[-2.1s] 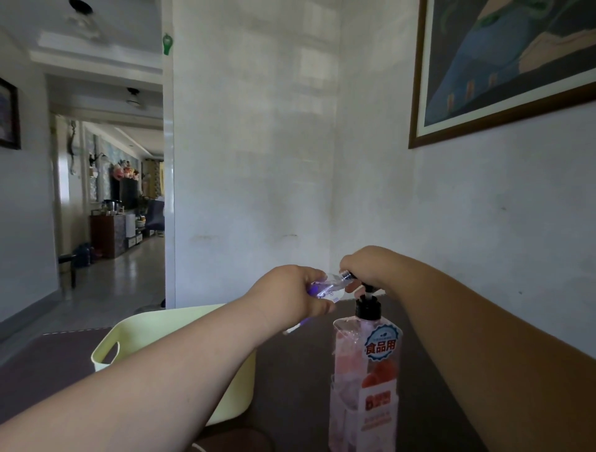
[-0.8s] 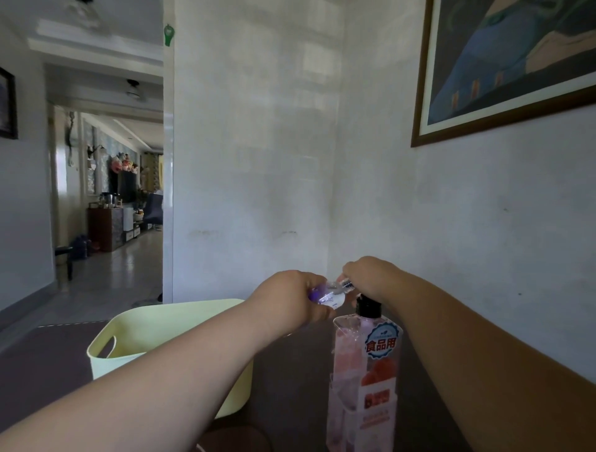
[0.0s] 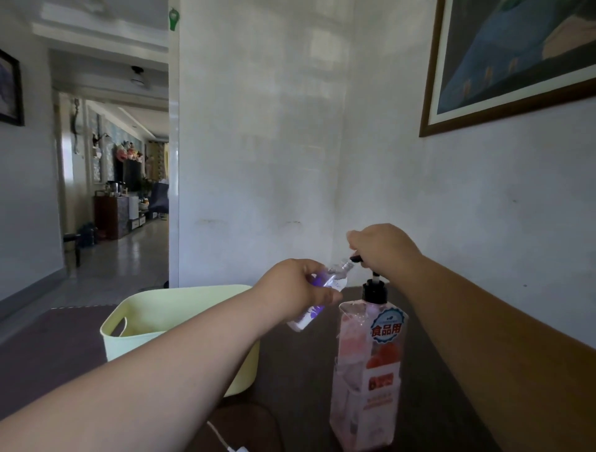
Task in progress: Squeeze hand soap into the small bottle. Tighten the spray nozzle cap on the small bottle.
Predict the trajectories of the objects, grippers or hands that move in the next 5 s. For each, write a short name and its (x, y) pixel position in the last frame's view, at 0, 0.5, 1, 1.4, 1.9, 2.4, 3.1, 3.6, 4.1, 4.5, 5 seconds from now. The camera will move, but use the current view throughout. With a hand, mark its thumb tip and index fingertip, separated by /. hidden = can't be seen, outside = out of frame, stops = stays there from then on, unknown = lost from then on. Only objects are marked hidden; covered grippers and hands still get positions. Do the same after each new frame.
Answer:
small clear bottle with purple label: (319, 294) (261, 347) (183, 417) (201, 406) (194, 390) (202, 391) (206, 398) (213, 399) stops
white spray nozzle cap with tube: (241, 449) (241, 449) outside (254, 346) (305, 307) (308, 312) (273, 325) (235, 347) (229, 344) (222, 346) (219, 349)
left hand: (342, 294)/(334, 283) (282, 345)/(270, 324) (202, 410)/(196, 388) (218, 403)/(214, 377) (210, 388)/(206, 368) (218, 389)/(213, 365) (220, 399)/(218, 374) (231, 398)/(227, 373) (232, 396)/(229, 372) (227, 396)/(222, 374) (228, 397)/(222, 376)
right hand: (356, 236)/(359, 257) (291, 278)/(290, 286) outside (240, 357)/(242, 352) (288, 318)/(286, 307) (293, 320)/(290, 308) (261, 333)/(258, 331) (228, 357)/(221, 358) (218, 356)/(217, 347) (213, 359)/(210, 357) (205, 361)/(211, 336)

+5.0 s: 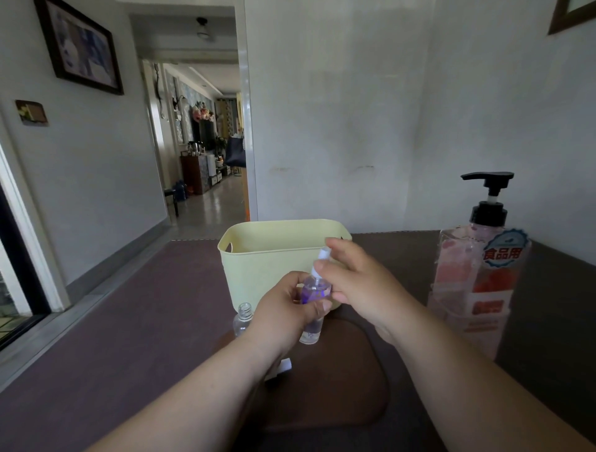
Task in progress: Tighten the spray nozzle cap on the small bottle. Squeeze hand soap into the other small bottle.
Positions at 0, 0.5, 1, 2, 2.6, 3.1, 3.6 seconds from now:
small clear bottle with purple label: (314, 306) (317, 307) (316, 307) (312, 316) stops
white spray nozzle cap with tube: (321, 262) (328, 261) (320, 264) (307, 273) (305, 273) (305, 273) hidden
small clear bottle with pale blue label: (244, 322) (244, 322) (244, 322) (244, 322) (244, 322) (290, 238) (456, 188)
left hand: (330, 303)/(323, 286) (336, 305)/(326, 286) (333, 306)/(321, 289) (326, 310)/(303, 262) (273, 302)/(233, 252) (301, 244)/(287, 229) (450, 205)/(437, 183)
right hand: (313, 268)/(313, 252) (310, 267)/(319, 263) (312, 270)/(313, 271) (307, 286)/(308, 270) (318, 282)/(317, 276) (339, 241)/(338, 228) (479, 123)/(461, 133)

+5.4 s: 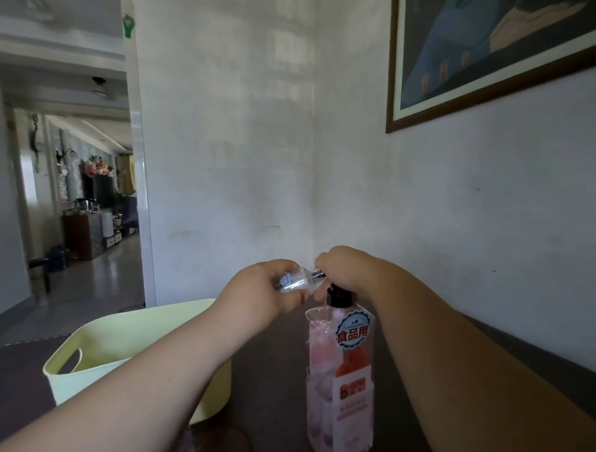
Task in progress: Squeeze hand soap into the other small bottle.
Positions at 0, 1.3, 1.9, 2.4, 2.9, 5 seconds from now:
left hand: (305, 289)/(307, 274) (305, 281)/(305, 262) (307, 290)/(306, 275) (307, 278)/(302, 260) (311, 293)/(302, 278) (313, 299)/(300, 282)
right hand: (317, 280)/(322, 275) (310, 238)/(310, 257) (306, 244)/(307, 268) (303, 232)/(304, 259) (306, 248)/(306, 268) unknown

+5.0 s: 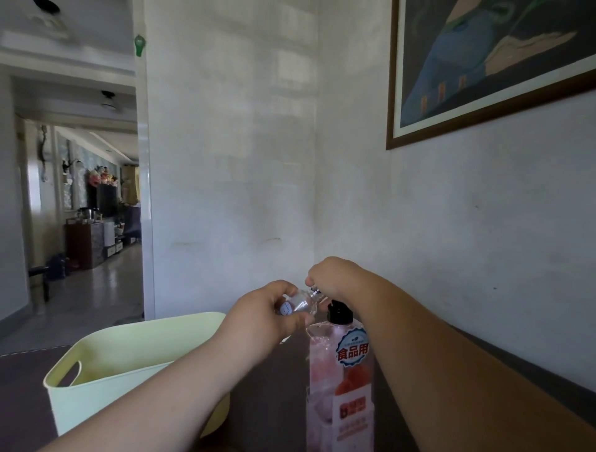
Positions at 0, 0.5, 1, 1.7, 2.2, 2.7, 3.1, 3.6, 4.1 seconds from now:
small clear bottle with pale blue label: (294, 305) (293, 292) (293, 298) (293, 301) (294, 289) (294, 300) (295, 295) (295, 300) (294, 289)
left hand: (314, 315)/(302, 298) (312, 301)/(306, 289) (313, 306)/(310, 296) (313, 307)/(313, 298) (311, 294)/(311, 277) (311, 305)/(312, 297) (309, 301)/(308, 284) (312, 306)/(310, 298) (311, 297)/(310, 279)

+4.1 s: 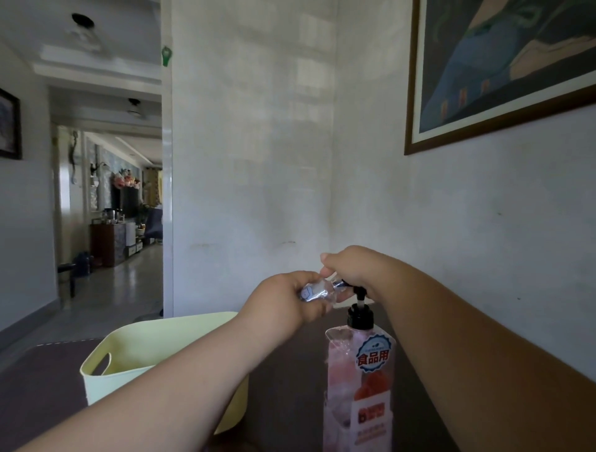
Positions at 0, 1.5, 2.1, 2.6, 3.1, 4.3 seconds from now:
left hand: (331, 300)/(330, 283) (330, 310)/(328, 302) (330, 303)/(327, 292) (334, 307)/(333, 294) (329, 307)/(327, 288) (329, 307)/(328, 292)
right hand: (324, 255)/(322, 276) (330, 276)/(328, 285) (328, 262)/(325, 284) (330, 276)/(322, 284) (334, 293)/(336, 294) (355, 287)/(347, 289)

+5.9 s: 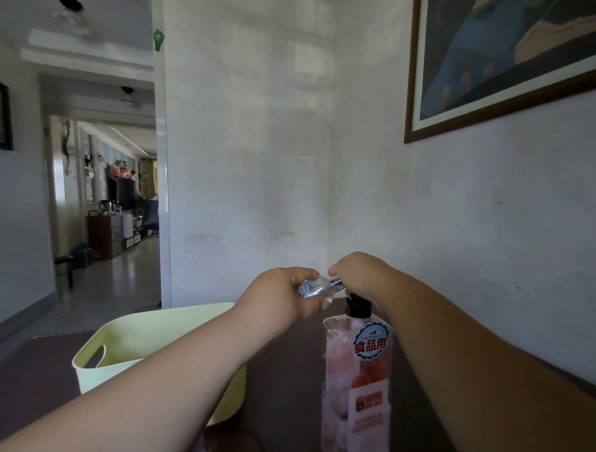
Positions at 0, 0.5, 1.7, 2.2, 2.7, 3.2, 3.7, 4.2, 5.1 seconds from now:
left hand: (328, 296)/(324, 275) (329, 292)/(327, 273) (328, 291)/(326, 270) (327, 299)/(329, 280) (327, 294)/(328, 276) (328, 296)/(329, 279) (327, 296)/(330, 283) (327, 291)/(329, 275) (330, 300)/(325, 287)
right hand: (338, 267)/(337, 274) (339, 260)/(337, 266) (336, 262)/(336, 267) (337, 281)/(334, 280) (335, 265)/(332, 272) (335, 266)/(331, 271) (330, 272)/(328, 275) (332, 265)/(332, 267) (344, 260)/(342, 273)

